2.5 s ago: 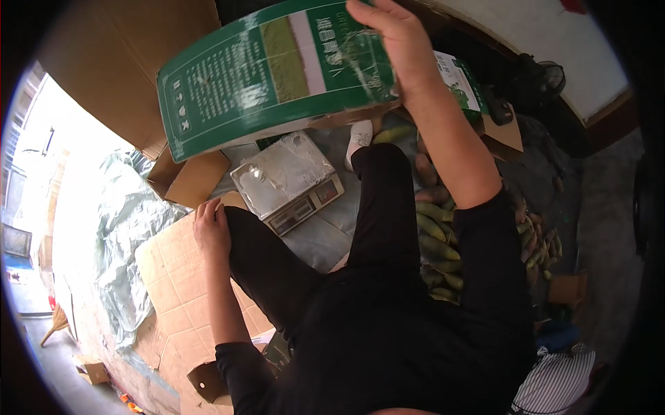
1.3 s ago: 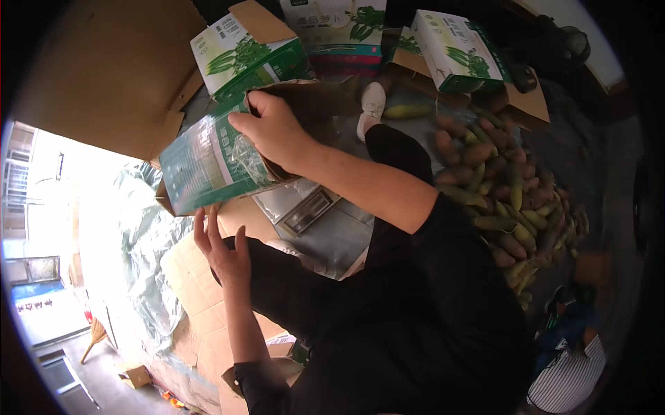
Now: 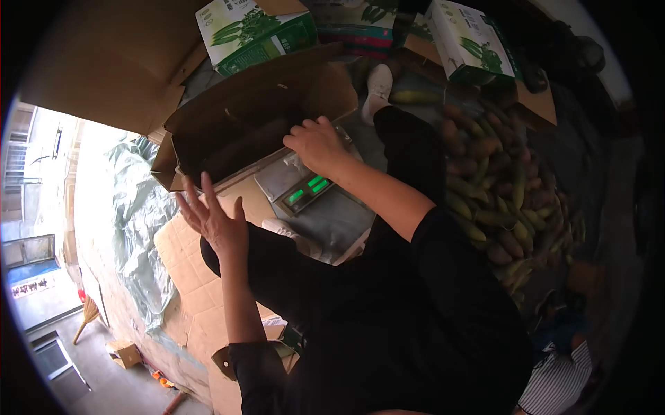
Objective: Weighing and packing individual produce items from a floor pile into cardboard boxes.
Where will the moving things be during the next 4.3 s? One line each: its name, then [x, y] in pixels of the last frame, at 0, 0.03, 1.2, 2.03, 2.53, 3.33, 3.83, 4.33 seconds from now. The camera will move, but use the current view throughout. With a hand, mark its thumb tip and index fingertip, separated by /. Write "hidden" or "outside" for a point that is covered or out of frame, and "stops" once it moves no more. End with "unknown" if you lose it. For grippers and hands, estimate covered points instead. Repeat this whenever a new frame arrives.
green printed cardboard box: [255, 119] [254, 119] [268, 125] [272, 124] [260, 124] [271, 127] [274, 124] [270, 129]
green radish: hidden hidden hidden hidden hidden [480, 300] [460, 259] [425, 102]
left hand: [233, 201]/[201, 176] [236, 202]/[209, 171] [259, 182]/[256, 173] [259, 180]/[250, 170] [247, 182]/[238, 171] [260, 184]/[254, 174] [265, 182]/[261, 175] [262, 182]/[260, 176]
right hand: [301, 151]/[294, 149] [302, 151]/[295, 149] [405, 103]/[402, 97] [426, 226]/[425, 225] [432, 276]/[432, 270] [454, 286]/[452, 279] [458, 252]/[460, 243] [430, 111]/[438, 75]

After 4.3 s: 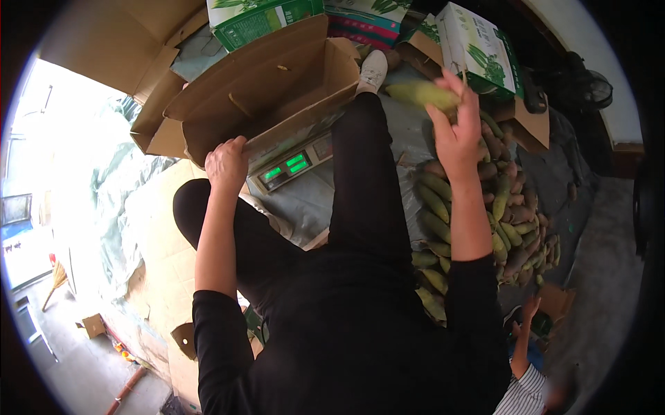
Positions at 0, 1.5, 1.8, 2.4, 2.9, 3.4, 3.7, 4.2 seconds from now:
thick green radish: [436, 226] [442, 226] [440, 230] [429, 232] [432, 207] [397, 90] [280, 91] hidden
left hand: [242, 153]/[242, 147] [235, 152]/[228, 143] [235, 151]/[228, 143] [231, 154]/[226, 144] [240, 156]/[235, 147] [245, 153]/[243, 147] [251, 151]/[248, 146] [230, 152]/[222, 144]
right hand: [431, 107]/[447, 72] [446, 240]/[452, 236] [447, 245]/[459, 237] [431, 253]/[443, 244] [437, 222]/[439, 225] [417, 111]/[415, 101] [305, 84]/[307, 67] [412, 173]/[412, 169]

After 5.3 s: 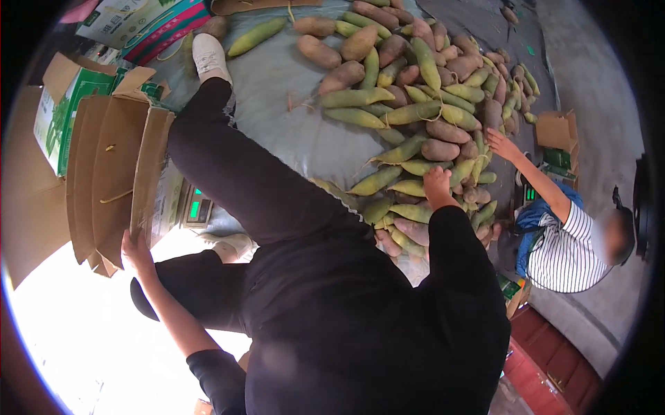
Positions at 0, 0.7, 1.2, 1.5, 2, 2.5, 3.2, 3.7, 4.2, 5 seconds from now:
plump green radish: [459, 173] [405, 163] [182, 61] [68, 153] hidden hidden hidden hidden hidden hidden
tapered green radish: [353, 117] [353, 117] [353, 117] [353, 117] [353, 117] [353, 117] [354, 122] [351, 121] [347, 114] [136, 111]
left hand: [138, 232]/[128, 230] [145, 233]/[138, 229] [150, 232]/[142, 229] [148, 232]/[142, 229] [143, 232]/[136, 231] [144, 231]/[134, 229] [141, 236]/[138, 236] [141, 240]/[136, 240] [146, 232]/[140, 231] [147, 232]/[143, 232]
right hand: [431, 185]/[430, 179] [390, 157]/[396, 138] [229, 54]/[229, 2] [76, 147]/[71, 105] [193, 81]/[193, 67] [376, 136]/[378, 134] [385, 133]/[386, 135] [380, 129]/[379, 128] [361, 112]/[368, 111] [153, 78]/[151, 57]

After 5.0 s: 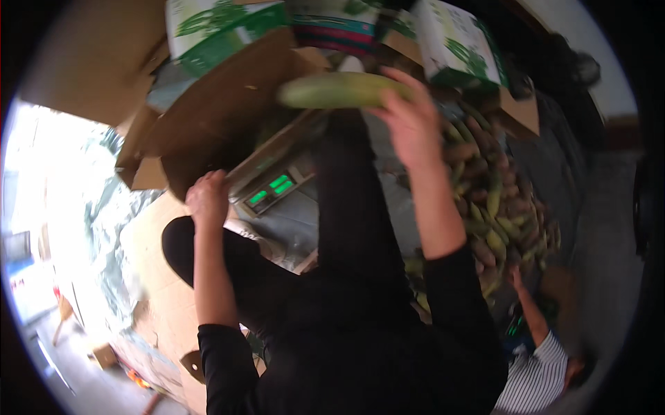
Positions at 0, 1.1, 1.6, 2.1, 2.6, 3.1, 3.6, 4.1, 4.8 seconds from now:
long green radish: hidden [421, 188] [425, 188] [421, 178] [430, 110] [302, 66] hidden hidden hidden
green radish: [465, 275] [465, 275] [465, 275] [465, 275] [465, 275] [465, 275] [465, 275] [465, 275] [455, 286]
left hand: [226, 184]/[222, 181] [217, 185]/[210, 180] [223, 183]/[217, 176] [230, 185]/[227, 183] [231, 187]/[234, 183] [232, 184]/[231, 181] [227, 184]/[222, 178] [215, 179]/[206, 167] [211, 179]/[202, 170]
right hand: [392, 91]/[389, 71] [451, 193]/[457, 204] [456, 191]/[453, 191] [442, 176]/[451, 175] [459, 119]/[472, 107] [307, 78]/[303, 38] [384, 132]/[387, 119] [411, 254]/[412, 251] [419, 282]/[418, 277]

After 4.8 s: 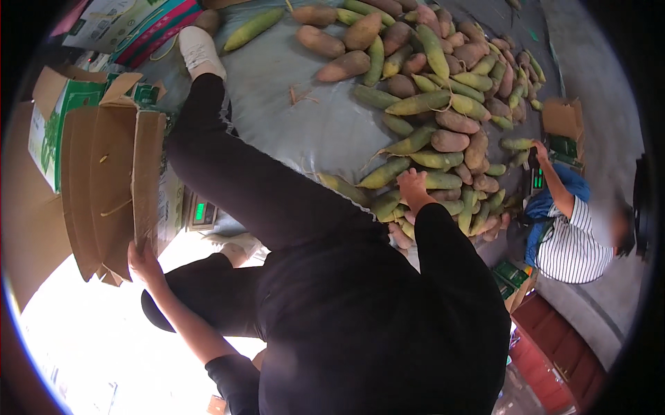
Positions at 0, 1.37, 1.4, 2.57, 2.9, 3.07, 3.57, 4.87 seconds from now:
green printed cardboard box: [114, 189] [115, 192] [114, 192] [130, 182] [118, 183] [114, 188] [111, 199] [116, 184]
green radish: [439, 181] [370, 100] [363, 87] hidden hidden hidden hidden hidden
left hand: [145, 242]/[136, 240] [151, 237]/[144, 233] [151, 237]/[145, 233] [153, 230]/[143, 227] [149, 229]/[137, 228] [145, 236]/[134, 236] stops
right hand: [405, 187]/[402, 180] [394, 82]/[388, 81] [386, 68]/[378, 67] [382, 149]/[380, 145] [396, 194]/[398, 191] [382, 201]/[384, 200] [384, 159]/[383, 158] [403, 150]/[402, 149]

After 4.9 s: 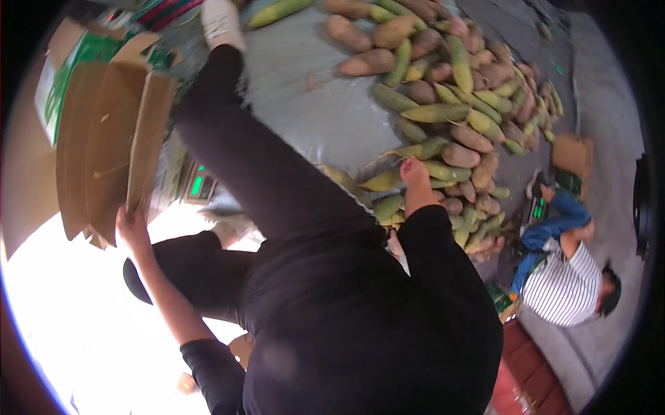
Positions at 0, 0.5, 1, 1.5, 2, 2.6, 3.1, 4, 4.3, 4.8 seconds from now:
green printed cardboard box: [114, 147] [119, 149] [112, 161] [111, 169] [110, 171] [114, 162] [115, 158] [111, 155] [112, 150] [112, 145]
green radish with thin root: [445, 171] [439, 173] [411, 162] [255, 27] [127, 159] [133, 142] stops
right hand: [410, 155]/[409, 155] [416, 165]/[414, 166] [420, 145]/[418, 141] [305, 24]/[294, 19] [125, 74]/[124, 76] [371, 154]/[370, 155] [354, 161]/[357, 165] [392, 144]/[394, 142] [409, 147]/[409, 140] [412, 156]/[410, 151]

